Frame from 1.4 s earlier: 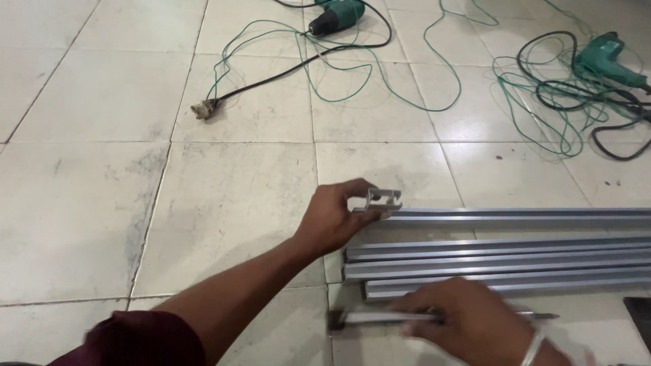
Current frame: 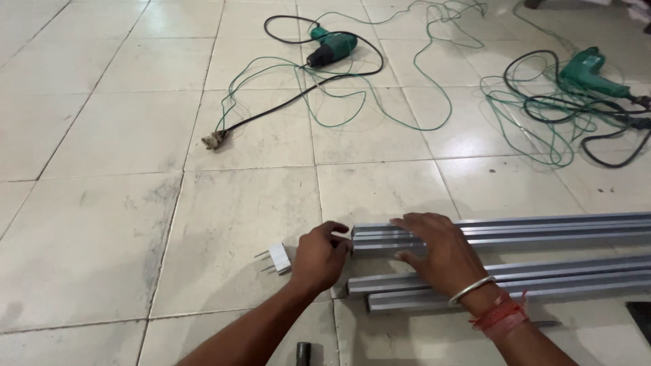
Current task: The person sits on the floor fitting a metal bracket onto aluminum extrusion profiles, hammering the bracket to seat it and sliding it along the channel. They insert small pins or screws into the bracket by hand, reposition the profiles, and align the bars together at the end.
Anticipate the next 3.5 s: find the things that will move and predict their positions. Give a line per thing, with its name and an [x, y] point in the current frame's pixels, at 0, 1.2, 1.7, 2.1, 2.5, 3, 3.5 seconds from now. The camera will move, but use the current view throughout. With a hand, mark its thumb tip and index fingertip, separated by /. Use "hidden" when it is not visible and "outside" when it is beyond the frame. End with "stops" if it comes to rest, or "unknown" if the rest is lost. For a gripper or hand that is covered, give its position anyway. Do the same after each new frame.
aluminum profile: [503, 223] [508, 211] [511, 208] [514, 206] [512, 210] [512, 201] [507, 198]
aluminum profile: [503, 235] [508, 226] [510, 218] [514, 222] [512, 223] [511, 214] [507, 211]
left hand: [345, 244]/[343, 230] [368, 230]/[350, 223] [362, 211]/[341, 218] [356, 209]/[338, 225] [377, 255]/[355, 221] [353, 246]/[344, 217] [383, 282]/[347, 260]
right hand: [396, 258]/[395, 219] [400, 254]/[399, 198] [413, 246]/[404, 203] [419, 245]/[408, 210] [417, 249]/[403, 211] [419, 234]/[410, 205] [426, 304]/[407, 249]

